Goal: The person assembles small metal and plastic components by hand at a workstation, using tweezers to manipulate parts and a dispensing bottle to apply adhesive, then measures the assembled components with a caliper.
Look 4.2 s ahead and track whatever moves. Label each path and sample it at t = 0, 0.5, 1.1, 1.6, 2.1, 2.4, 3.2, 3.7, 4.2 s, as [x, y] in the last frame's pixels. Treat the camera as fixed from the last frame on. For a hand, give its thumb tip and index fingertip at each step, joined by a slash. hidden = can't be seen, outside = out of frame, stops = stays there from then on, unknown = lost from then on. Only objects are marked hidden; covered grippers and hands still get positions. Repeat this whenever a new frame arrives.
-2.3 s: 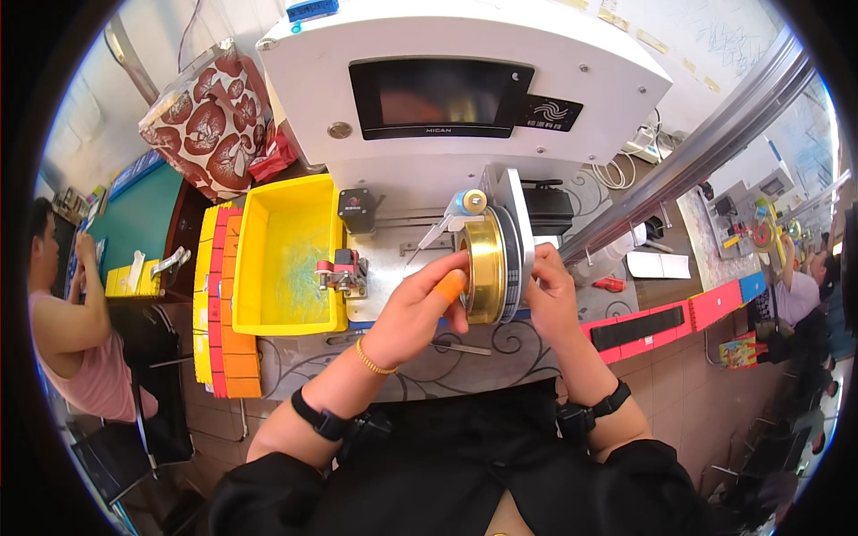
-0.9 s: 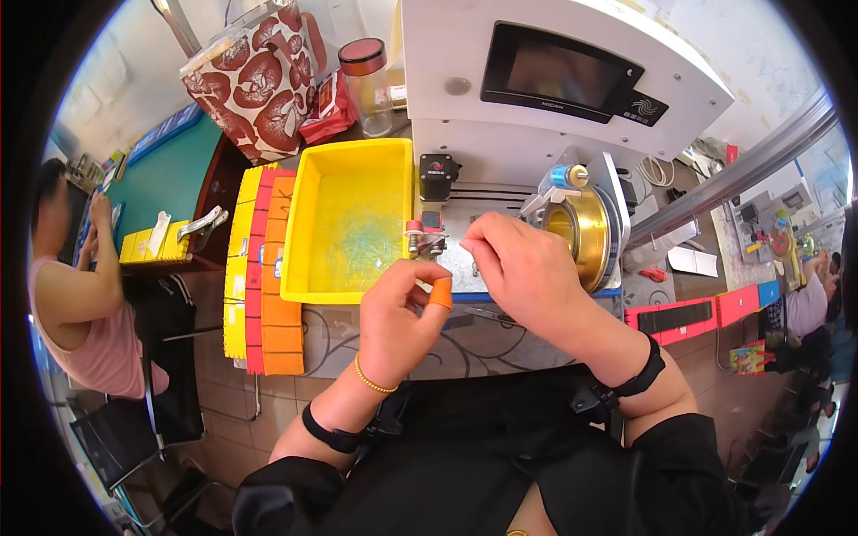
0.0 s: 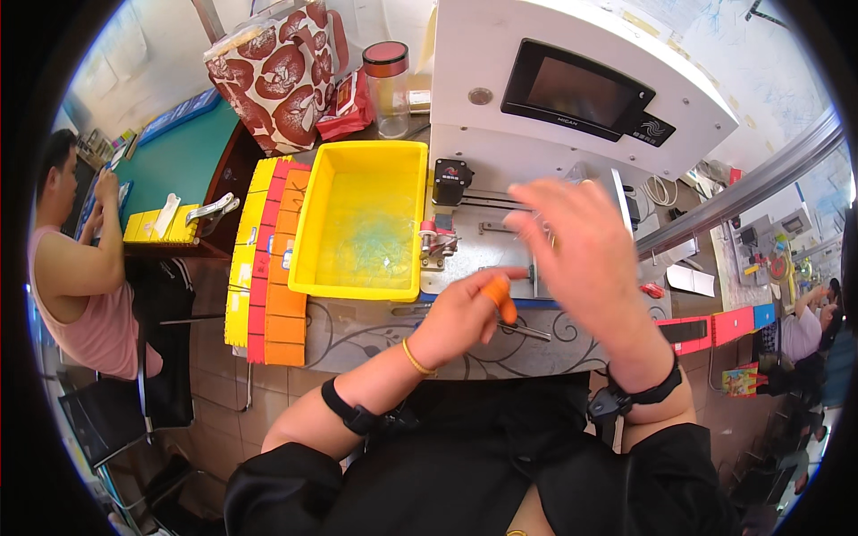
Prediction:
left hand: [507, 283]/[522, 277] [496, 235]/[511, 236] [512, 269]/[528, 257] [497, 245]/[500, 242] [468, 259]/[490, 253] [448, 261]/[467, 261] [414, 263]/[411, 269] stops
right hand: [519, 218]/[530, 200] [534, 213]/[539, 200] [547, 258]/[552, 255] [540, 265]/[540, 237] [506, 253]/[509, 251] [498, 290]/[504, 284] [719, 502]/[677, 525] [736, 474]/[691, 502] [731, 469]/[684, 500]

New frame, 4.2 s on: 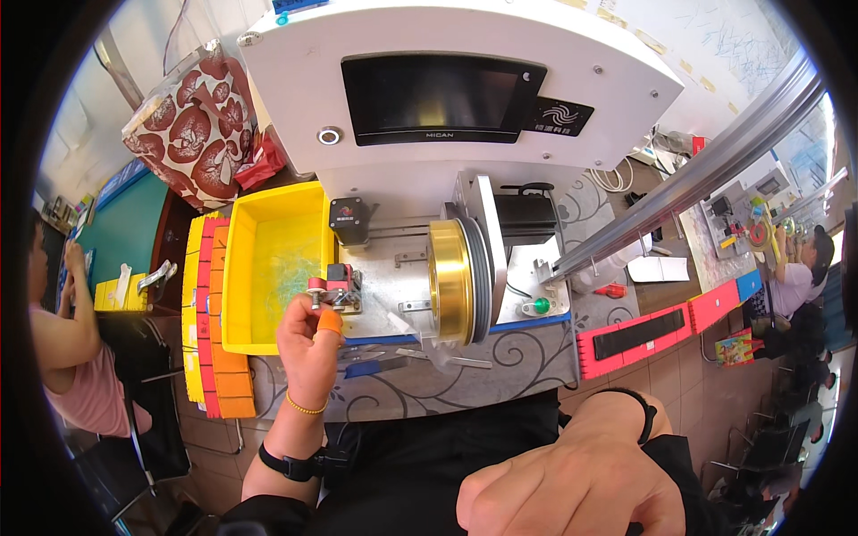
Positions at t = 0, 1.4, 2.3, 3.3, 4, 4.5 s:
white plastic glue bottle: [619, 253] [619, 253] [619, 253] [666, 252] [439, 210] [410, 224]
left hand: [331, 311]/[323, 316] [330, 315]/[320, 321] [342, 311]/[334, 317] [326, 313]/[334, 314] [362, 326]/[355, 321] [361, 329]/[353, 326]
right hand: outside outside outside [678, 243]/[674, 236] [436, 203]/[428, 193] [401, 234]/[409, 202]

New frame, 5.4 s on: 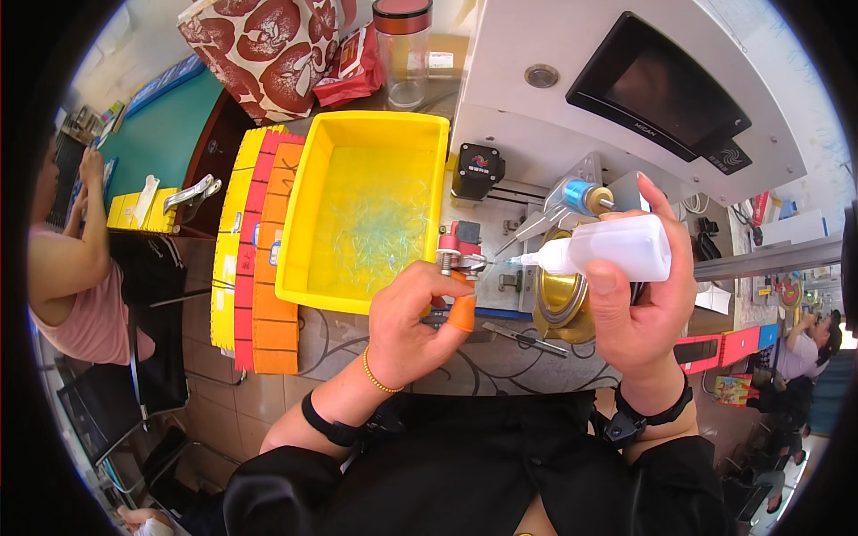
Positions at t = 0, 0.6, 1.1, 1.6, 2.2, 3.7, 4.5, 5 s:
white plastic glue bottle: [606, 251] [621, 249] [614, 241] [769, 359] [694, 299] hidden hidden hidden
right hand: [578, 266]/[608, 223] [604, 263]/[636, 215] [599, 257]/[628, 219] [781, 371]/[778, 328] [729, 326]/[739, 315] [532, 329]/[502, 334] [518, 301]/[494, 314] [518, 292]/[486, 306]

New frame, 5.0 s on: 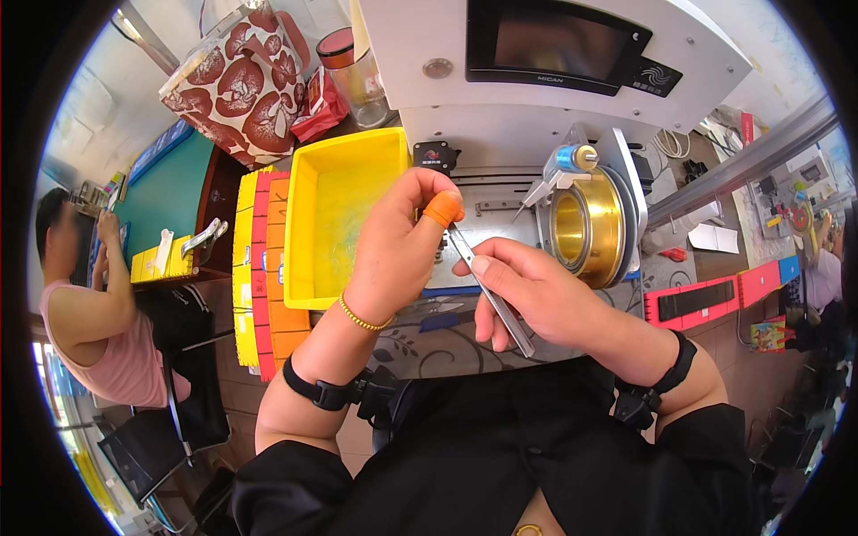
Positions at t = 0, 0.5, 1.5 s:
left hand: [454, 198]/[451, 198] [451, 196]/[449, 194] [312, 221]/[320, 198]
right hand: [478, 259]/[459, 281] [486, 272]/[466, 290] [473, 318]/[472, 296]

